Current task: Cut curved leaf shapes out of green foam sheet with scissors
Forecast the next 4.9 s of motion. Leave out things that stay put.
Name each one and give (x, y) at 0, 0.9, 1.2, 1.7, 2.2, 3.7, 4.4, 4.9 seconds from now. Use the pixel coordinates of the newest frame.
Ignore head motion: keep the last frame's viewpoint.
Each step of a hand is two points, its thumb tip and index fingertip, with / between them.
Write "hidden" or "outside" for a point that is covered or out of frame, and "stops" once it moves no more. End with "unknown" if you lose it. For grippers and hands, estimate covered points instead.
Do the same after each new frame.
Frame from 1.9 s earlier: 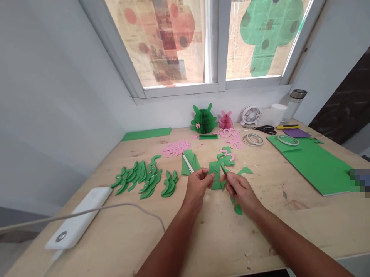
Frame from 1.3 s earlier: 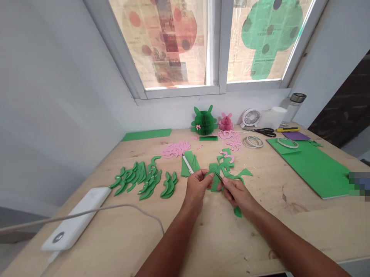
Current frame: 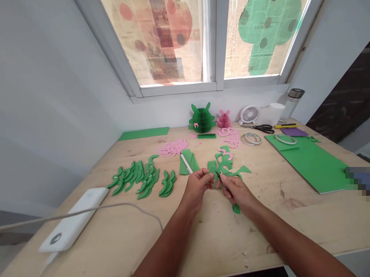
small thread snips: (221, 181) (221, 180) (221, 181) (221, 181) (221, 181) (221, 181) (237, 170) (236, 173)
right hand: (220, 174)/(217, 188) (220, 175)/(218, 189) (220, 175)/(218, 190) (219, 176)/(218, 191) (220, 175)/(219, 190) (220, 177)/(219, 190) (226, 171)/(225, 172) (225, 173)/(226, 178)

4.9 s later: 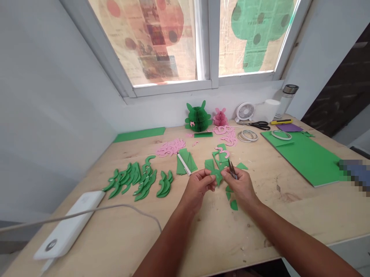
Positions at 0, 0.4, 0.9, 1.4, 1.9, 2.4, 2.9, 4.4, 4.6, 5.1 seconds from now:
small thread snips: (232, 170) (234, 168) (230, 171) (227, 175) (228, 173) (229, 173) (229, 168) (218, 179) stops
green foam piece with curved edge: (217, 176) (219, 176) (216, 174) (213, 173) (211, 171) (212, 170) (214, 180) (208, 178) stops
left hand: (217, 177)/(213, 178) (220, 177)/(216, 179) (221, 178)/(215, 177) (217, 174)/(212, 179) (216, 174)/(213, 178) (217, 176)/(215, 178) (215, 178)/(217, 174) (210, 172)/(208, 176) stops
right hand: (221, 171)/(223, 176) (223, 169)/(226, 176) (219, 174)/(221, 179) (217, 178)/(220, 183) (218, 177)/(222, 181) (219, 175)/(222, 180) (223, 168)/(224, 179) (216, 175)/(216, 188) stops

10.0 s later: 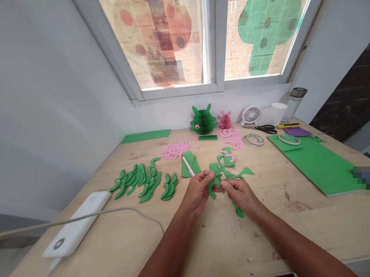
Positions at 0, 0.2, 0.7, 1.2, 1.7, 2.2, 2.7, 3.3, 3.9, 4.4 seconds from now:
small thread snips: (223, 183) (223, 183) (223, 184) (223, 183) (223, 183) (237, 176) (243, 171) (247, 173) (237, 175) (235, 178)
green foam piece with curved edge: (214, 183) (214, 183) (214, 183) (214, 183) (215, 182) (219, 186) (223, 181) (224, 178) (216, 175) (214, 175)
left hand: (216, 173)/(215, 177) (216, 173)/(215, 177) (217, 174)/(214, 177) (217, 174)/(215, 177) (217, 174)/(214, 177) (223, 179)/(220, 184) (230, 187)/(225, 181) (231, 188)/(226, 186) (221, 178)/(214, 181) (217, 175)/(211, 177)

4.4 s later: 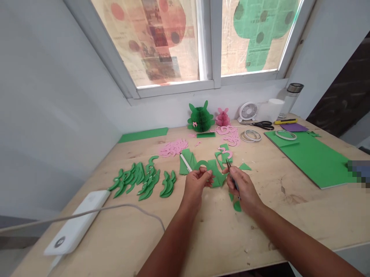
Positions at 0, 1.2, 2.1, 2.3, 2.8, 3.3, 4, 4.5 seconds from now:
small thread snips: (231, 174) (221, 179) (220, 180) (220, 180) (220, 180) (221, 175) (232, 172) (232, 170)
green foam piece with curved edge: (211, 171) (210, 170) (209, 168) (209, 168) (209, 168) (210, 169) (218, 176) (218, 176)
left hand: (214, 171)/(208, 173) (213, 171)/(207, 173) (213, 172)/(208, 174) (214, 172)/(208, 174) (214, 172)/(208, 174) (212, 171)/(207, 173) (224, 179)/(218, 180) (224, 179)/(218, 180)
right hand: (229, 168)/(224, 176) (219, 174)/(217, 189) (219, 174)/(219, 189) (219, 174)/(219, 189) (219, 174)/(220, 189) (220, 175)/(221, 188) (222, 174)/(227, 181) (223, 173)/(226, 179)

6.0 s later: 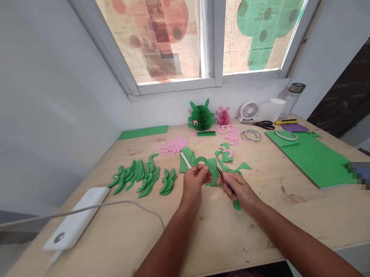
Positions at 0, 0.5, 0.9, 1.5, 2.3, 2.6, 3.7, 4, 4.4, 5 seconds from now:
small thread snips: (224, 177) (221, 179) (221, 179) (221, 179) (221, 179) (221, 178) (223, 178) (231, 172) (236, 168) (242, 166)
green foam piece with curved edge: (208, 167) (207, 166) (208, 166) (207, 166) (208, 166) (208, 166) (208, 169) (208, 169) (218, 180) (219, 175)
left hand: (210, 166)/(207, 168) (211, 167)/(207, 167) (212, 168)/(208, 168) (213, 169)/(209, 169) (214, 169)/(209, 170) (214, 169)/(209, 170) (209, 166)/(205, 169) (211, 167)/(206, 168) (220, 178)/(223, 175) (228, 183)/(222, 174)
right hand: (223, 172)/(220, 186) (219, 173)/(217, 187) (219, 172)/(218, 186) (220, 172)/(218, 187) (220, 172)/(219, 187) (220, 173)/(219, 187) (215, 182)/(223, 189) (223, 173)/(223, 182) (230, 167)/(233, 181) (231, 166)/(237, 174)

